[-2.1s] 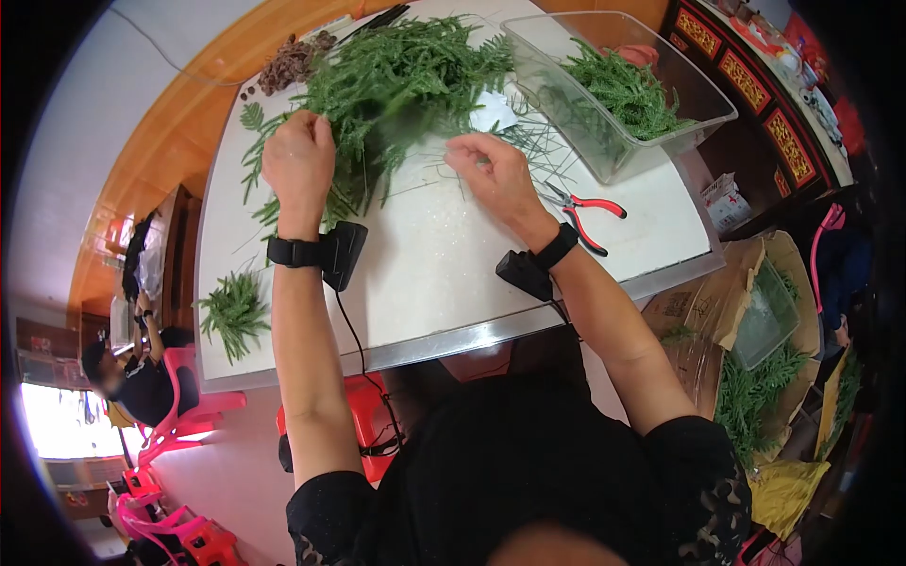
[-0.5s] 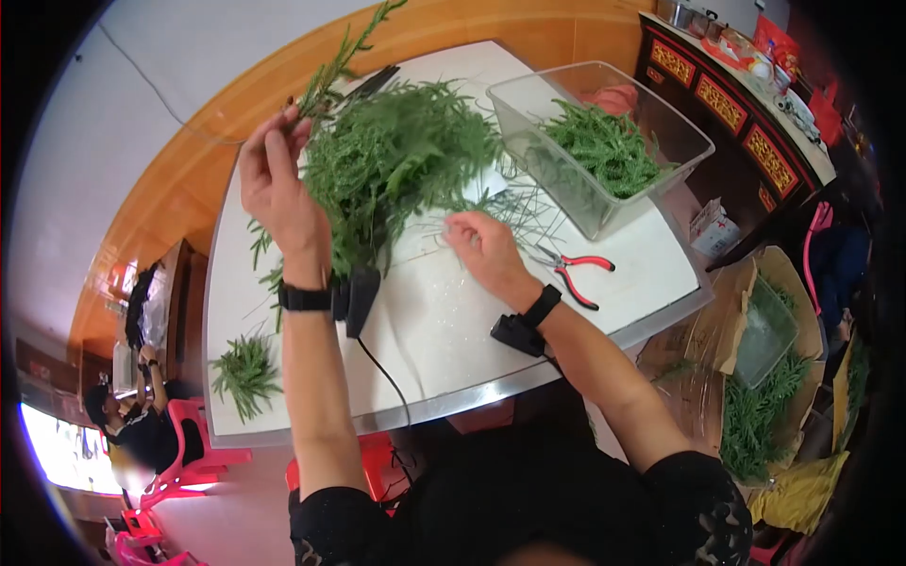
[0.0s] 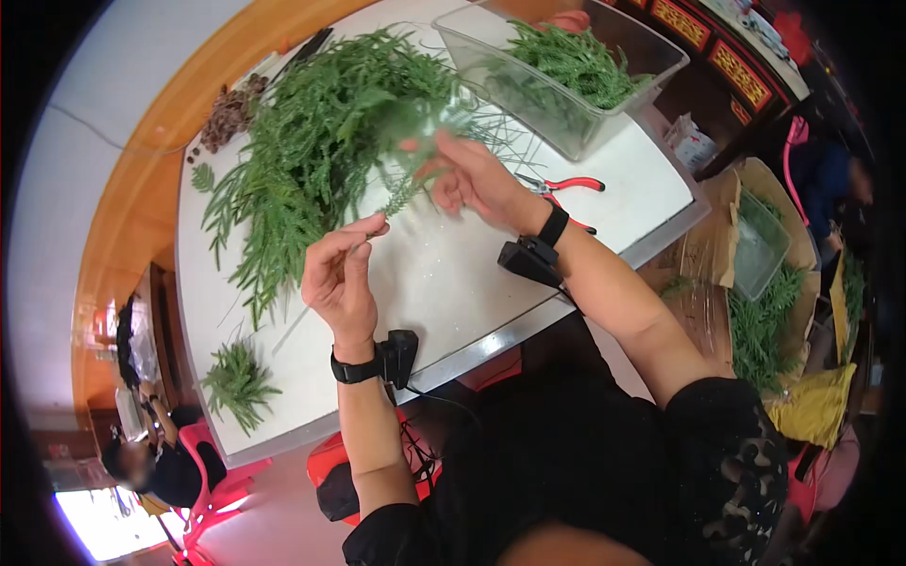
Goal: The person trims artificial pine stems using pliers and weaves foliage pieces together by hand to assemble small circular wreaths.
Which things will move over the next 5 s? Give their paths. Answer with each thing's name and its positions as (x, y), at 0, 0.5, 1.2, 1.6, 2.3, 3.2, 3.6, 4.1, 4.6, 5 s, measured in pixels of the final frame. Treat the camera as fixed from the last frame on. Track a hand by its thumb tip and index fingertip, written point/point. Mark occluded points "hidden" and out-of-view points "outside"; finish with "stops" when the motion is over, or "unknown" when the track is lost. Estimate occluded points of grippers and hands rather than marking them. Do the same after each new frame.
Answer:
green artificial pine sprig: (406, 184) (424, 196) (436, 182) (436, 186) (435, 208) (418, 209) (402, 218) (403, 224) stops
left hand: (361, 242)/(357, 233) (382, 243)/(376, 231) (417, 241)/(418, 229) (419, 244)/(419, 231) (424, 250)/(423, 245) (404, 225)/(408, 217) (386, 221)/(384, 207) (394, 225)/(387, 214) (394, 225)/(388, 216) (381, 224)/(394, 219)
right hand: (437, 140)/(408, 153) (445, 145)/(416, 141) (450, 135)/(444, 147) (449, 131)/(446, 137) (420, 170)/(419, 169) (420, 170)/(415, 175) (406, 199)/(410, 210) (406, 209)/(407, 219) stops

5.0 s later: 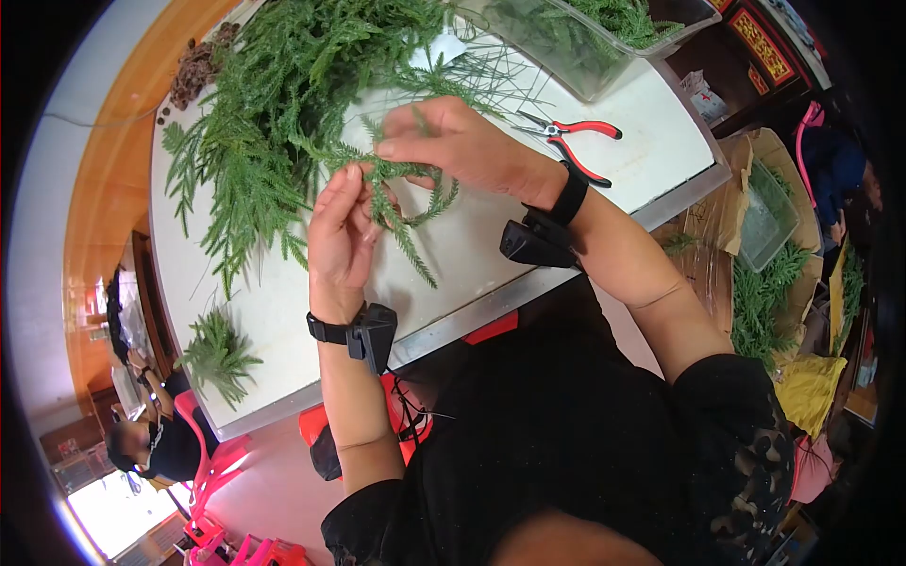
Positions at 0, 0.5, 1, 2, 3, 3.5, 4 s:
green artificial pine sprig: (388, 173) (392, 199) (397, 203) (381, 199) (360, 184) (374, 168) (379, 200)
left hand: (355, 172)/(372, 166) (365, 198)/(383, 190) (378, 185)/(377, 182) (365, 187)/(373, 182) (357, 180)/(348, 176) (349, 171)/(346, 160) (363, 196)/(378, 184)
right hand: (384, 153)/(389, 165) (388, 188)/(389, 190) (386, 171)/(393, 170) (401, 183)/(366, 176) (368, 165)/(369, 160) (382, 136)/(384, 148) (383, 164)/(369, 162)

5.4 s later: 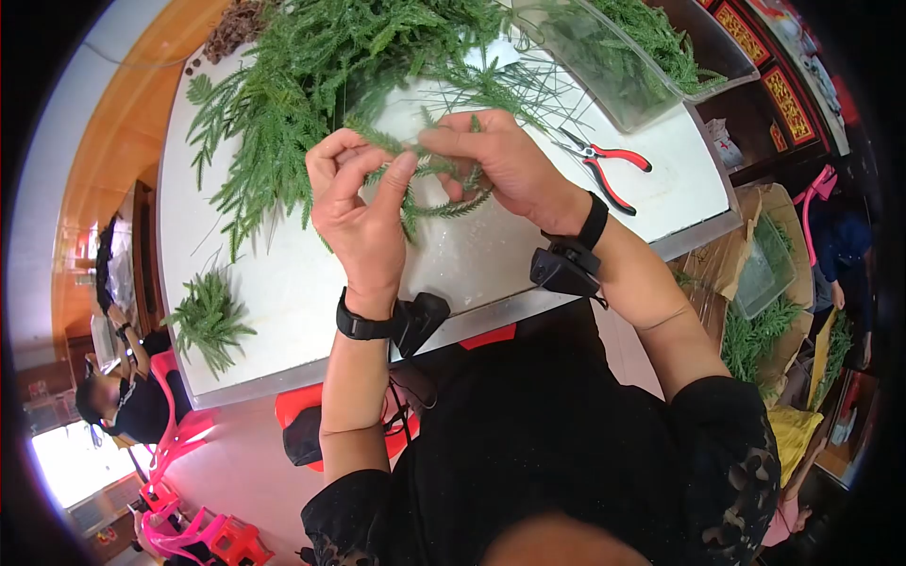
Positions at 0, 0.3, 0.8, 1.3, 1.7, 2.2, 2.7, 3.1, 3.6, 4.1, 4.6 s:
green artificial pine sprig: (418, 170) (424, 154) (432, 155) (422, 160) (429, 144) (381, 172) hidden hidden hidden hidden hidden
left hand: (401, 159)/(391, 152) (406, 153)/(395, 143) (415, 156)/(403, 147) (411, 159)/(395, 143) (407, 146)/(410, 132) (332, 176)/(337, 146) (158, 326)/(148, 324) (212, 289)/(178, 279) (184, 284)/(175, 280) unknown
right hand: (431, 143)/(427, 155) (435, 128)/(444, 141) (439, 131)/(441, 139) (438, 132)/(442, 142) (464, 86)/(447, 98) (514, 54)/(501, 92) (478, 75)/(478, 109) (471, 84)/(476, 114) (474, 86)/(481, 117) (472, 91)/(484, 109) (459, 102)/(474, 117)

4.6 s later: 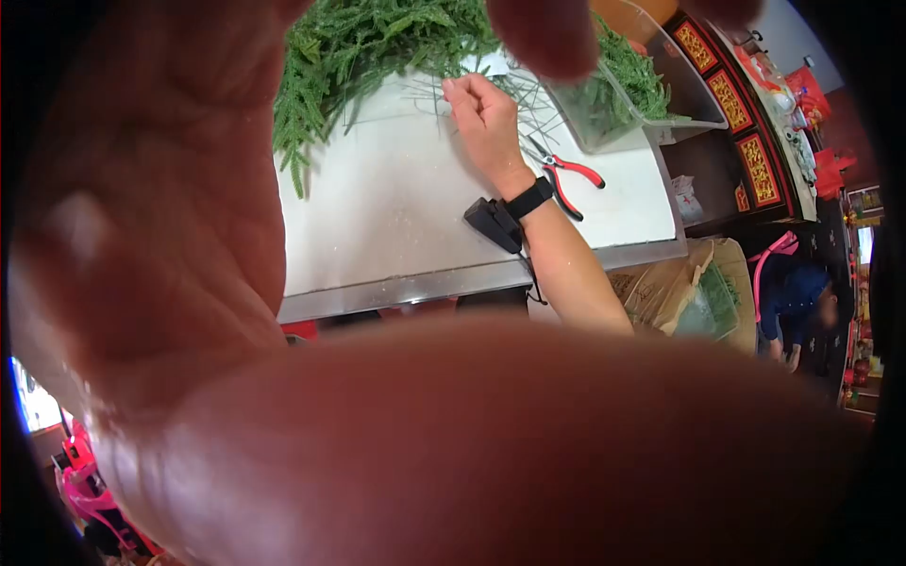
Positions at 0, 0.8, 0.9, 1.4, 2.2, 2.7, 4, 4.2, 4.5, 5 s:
green artificial pine sprig: hidden hidden hidden hidden outside (432, 32) (468, 43) (437, 66) (446, 72) (475, 102)
left hand: (124, 335)/(109, 83) (515, 200)/(516, 138) (462, 175)/(467, 169) (385, 56)/(367, 37) outside (366, 85)/(368, 81) (419, 118)/(415, 87) (432, 138)/(450, 105) (427, 137)/(451, 123) (450, 166)/(474, 160)
right hand: (448, 88)/(457, 105) (450, 92)/(452, 110) (451, 88)/(454, 107) (457, 83)/(462, 104) (459, 84)/(462, 101) (530, 30)/(500, 30) (492, 73)/(489, 54) (448, 94)/(433, 78) (472, 75)/(474, 52) (492, 64)/(479, 65)

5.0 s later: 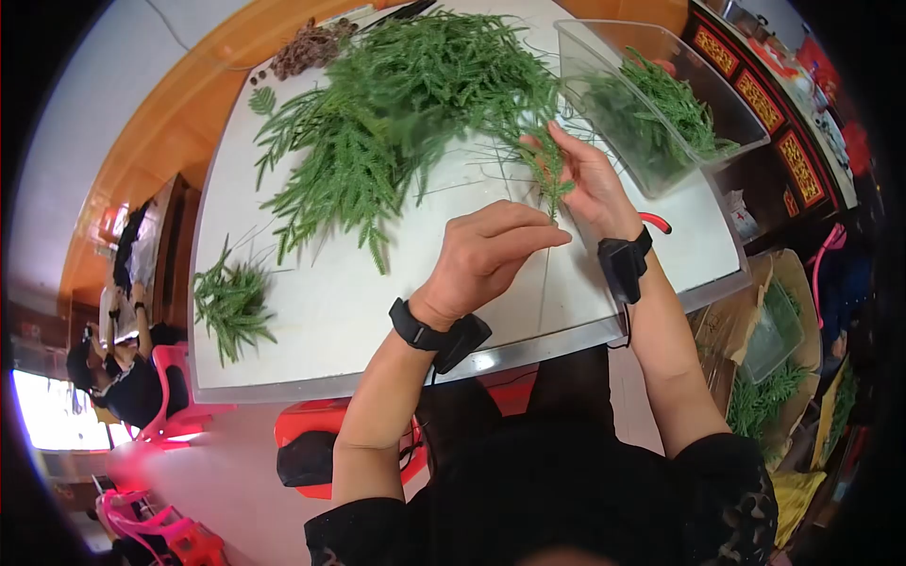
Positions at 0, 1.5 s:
left hand: (533, 240)/(556, 233) (404, 172)/(390, 129)
right hand: (554, 124)/(540, 126) (586, 123)/(572, 113)

